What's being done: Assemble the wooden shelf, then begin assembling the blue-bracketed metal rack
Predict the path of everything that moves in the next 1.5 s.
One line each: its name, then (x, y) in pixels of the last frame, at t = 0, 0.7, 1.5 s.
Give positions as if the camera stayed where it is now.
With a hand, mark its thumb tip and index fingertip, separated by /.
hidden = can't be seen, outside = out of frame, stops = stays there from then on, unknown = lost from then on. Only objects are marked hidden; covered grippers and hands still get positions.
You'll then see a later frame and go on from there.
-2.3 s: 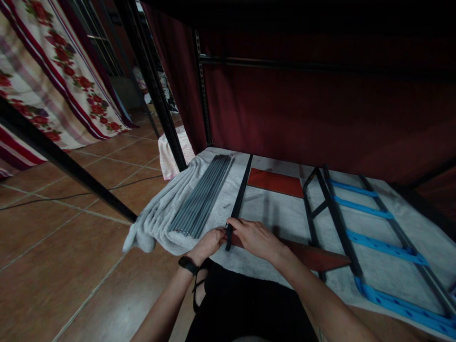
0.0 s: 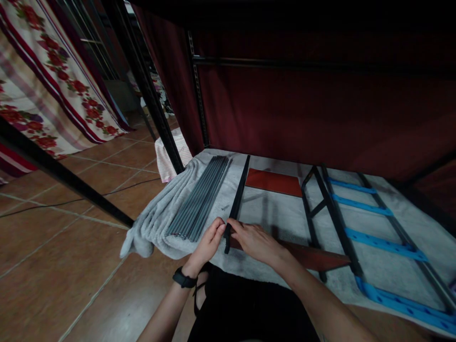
right hand: (233, 237)/(226, 225) (262, 241)/(254, 230) (343, 229)/(341, 219)

